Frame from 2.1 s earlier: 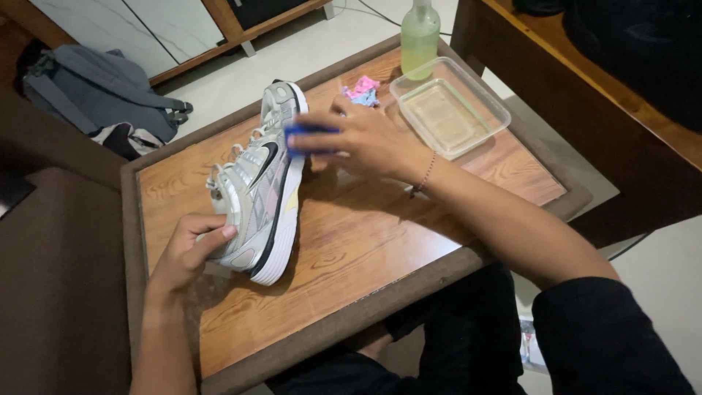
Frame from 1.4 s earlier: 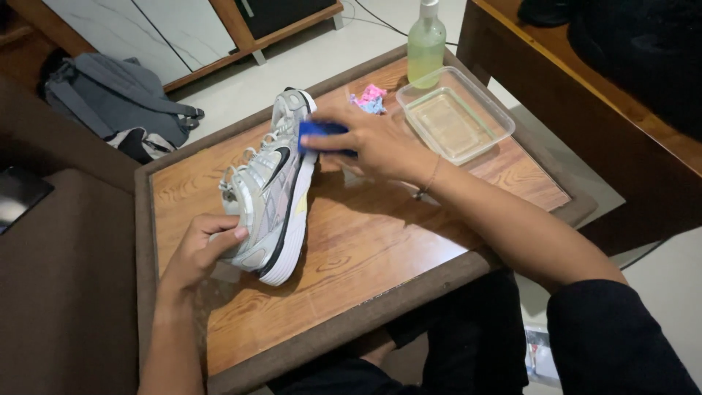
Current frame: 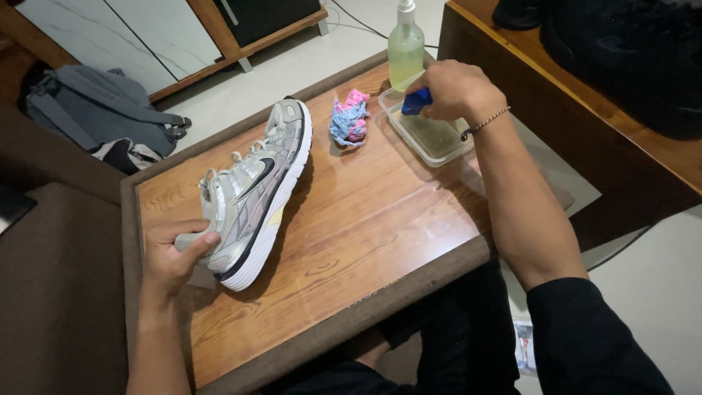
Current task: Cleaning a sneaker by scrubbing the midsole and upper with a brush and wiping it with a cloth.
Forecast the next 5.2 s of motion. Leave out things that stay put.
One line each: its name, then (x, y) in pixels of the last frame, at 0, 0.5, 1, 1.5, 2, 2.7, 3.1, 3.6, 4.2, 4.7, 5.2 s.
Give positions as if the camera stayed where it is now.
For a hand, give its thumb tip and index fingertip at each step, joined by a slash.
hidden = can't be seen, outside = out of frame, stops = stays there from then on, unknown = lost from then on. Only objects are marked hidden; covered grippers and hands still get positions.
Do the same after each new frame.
silver and white sneaker: (254, 195) (255, 195) (254, 197) (250, 197) (253, 194) (252, 198) (253, 196) (252, 194) (239, 194) (238, 192) (232, 193)
blue scrub brush: (418, 101) (413, 90) (311, 122) (309, 123) (308, 117) (419, 92) (417, 98) (366, 79) (311, 119) (302, 137) (281, 146)
left hand: (216, 235)/(213, 227) (214, 233)/(212, 227) (222, 234)/(217, 226) (221, 238)/(217, 231) (223, 239)/(219, 230) (217, 232)/(205, 232) (214, 227)/(199, 219) (207, 221)/(197, 214) (203, 219)/(183, 230) (199, 216)/(179, 228) (197, 214)/(179, 221)
right hand: (425, 113)/(406, 95) (413, 106)/(402, 81) (314, 142)/(295, 125) (308, 145)/(290, 130) (308, 139)/(286, 121) (417, 102)/(404, 88) (415, 112)/(403, 100) (359, 103)/(347, 69) (313, 142)/(295, 126) (305, 158)/(287, 142) (285, 173)/(259, 155)

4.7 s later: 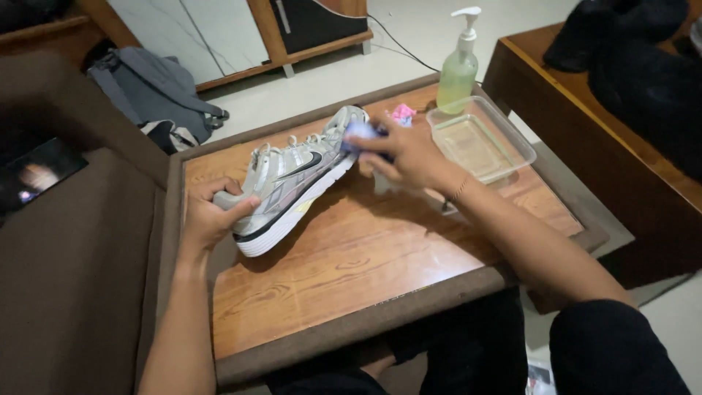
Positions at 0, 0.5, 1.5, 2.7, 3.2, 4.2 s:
blue scrub brush: (365, 139) (341, 146) (330, 146) (374, 109) (400, 173) (407, 213)
pink and blue cloth: (401, 115) (401, 115) (401, 115) (401, 115) (401, 115) (376, 139)
right hand: (362, 159)/(348, 143) (341, 171)/(323, 149) (339, 163)/(321, 150) (380, 124)/(367, 96) (403, 172)/(413, 157) (382, 152)/(372, 143)

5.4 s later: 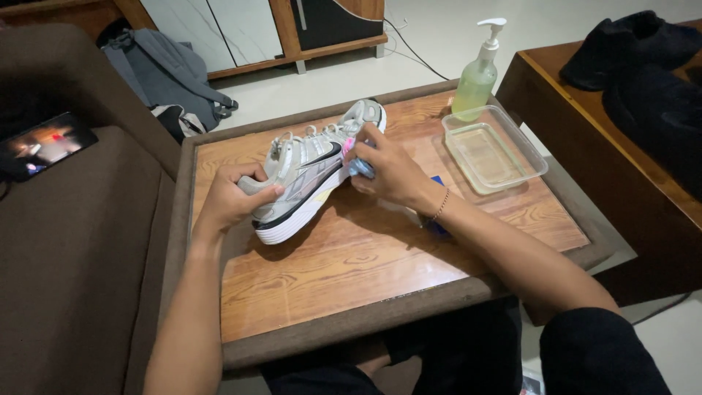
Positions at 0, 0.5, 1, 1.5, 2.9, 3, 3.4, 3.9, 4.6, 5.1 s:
blue scrub brush: (438, 205) (438, 205) (438, 205) (438, 205) (438, 205) (438, 205) (448, 208) (488, 126) (483, 135) (463, 99)
pink and blue cloth: (356, 159) (370, 145) (372, 142) (358, 161) (418, 138) (415, 148) (440, 151) stops
right hand: (352, 179)/(347, 160) (371, 166)/(368, 146) (377, 158)/(372, 135) (361, 177)/(353, 154) (413, 154)/(405, 126) (408, 152)/(405, 132) (412, 213)/(408, 182) (480, 142)/(472, 120) (478, 154)/(471, 129) (442, 117)/(441, 77)

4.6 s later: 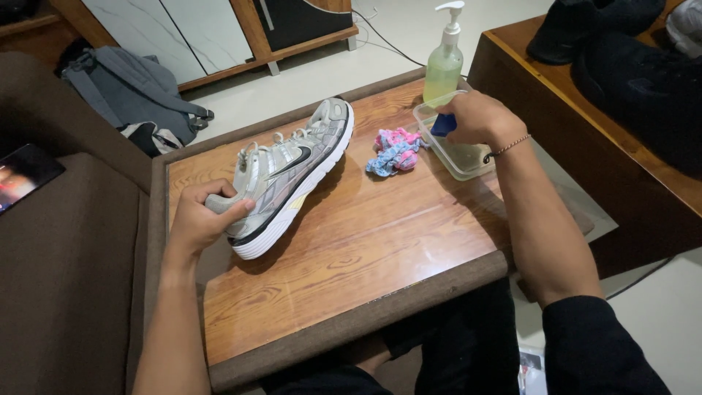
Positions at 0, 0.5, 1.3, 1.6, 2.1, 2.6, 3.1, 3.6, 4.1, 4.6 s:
silver and white sneaker: (287, 179) (286, 177) (285, 179) (283, 178) (281, 179) (281, 184) (270, 191) (275, 191) (267, 187) (265, 185)
blue scrub brush: (444, 124) (411, 92) (332, 153) (337, 128) (339, 122) (343, 148) (353, 119) (356, 117) (352, 118) (318, 146)
left hand: (256, 203)/(238, 208) (252, 200)/(232, 211) (255, 204)/(242, 205) (253, 202)/(239, 202) (252, 201)/(238, 202) (252, 210)/(235, 208) (233, 212)/(214, 214) (235, 212)/(217, 212) (232, 209)/(216, 207) (230, 205)/(214, 210)
right hand: (448, 142)/(439, 116) (404, 109)/(398, 68) (329, 171)/(317, 151) (336, 146)/(323, 127) (340, 137)/(327, 121) (344, 160)/(324, 142) (354, 137)/(340, 118) (358, 136)/(341, 120) (352, 145)/(329, 132) (320, 164)/(299, 153)

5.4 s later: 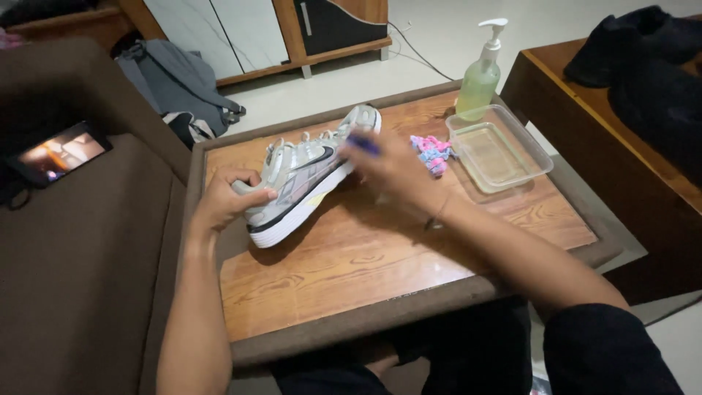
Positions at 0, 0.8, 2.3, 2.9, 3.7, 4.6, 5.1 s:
blue scrub brush: (363, 145) (366, 163) (448, 200) stops
pink and blue cloth: (431, 154) (431, 154) (410, 160) (394, 106) (363, 136) (326, 149) (358, 128)
right hand: (349, 172)/(333, 157) (346, 191)/(328, 176) (407, 171)/(406, 146) (396, 121)/(390, 83) (378, 164)/(354, 159) (350, 180)/(340, 180) (382, 143)/(362, 141)

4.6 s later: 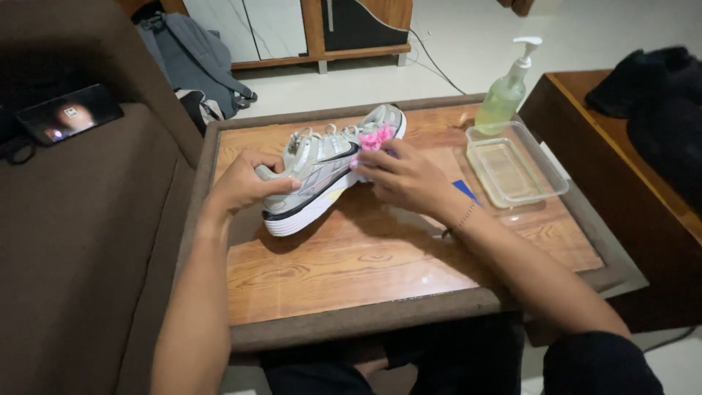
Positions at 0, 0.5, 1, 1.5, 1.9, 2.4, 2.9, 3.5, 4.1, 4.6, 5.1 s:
blue scrub brush: (463, 195) (463, 195) (463, 195) (463, 195) (463, 195) (463, 195) (463, 195) (463, 195) (463, 195) (455, 200) (515, 147)
pink and blue cloth: (373, 143) (402, 125) (380, 143) (426, 104) (412, 104) (403, 131) (348, 190) (375, 161) (435, 144) (444, 146) (444, 146)
right hand: (371, 179)/(361, 177) (405, 147)/(386, 141) (402, 147)/(377, 134) (423, 107)/(416, 95) (411, 113)/(407, 90) (397, 140)/(394, 121) (353, 210)/(340, 182) (384, 180)/(371, 168) (441, 162)/(432, 134) (444, 208)/(448, 197) (501, 157)/(503, 139)

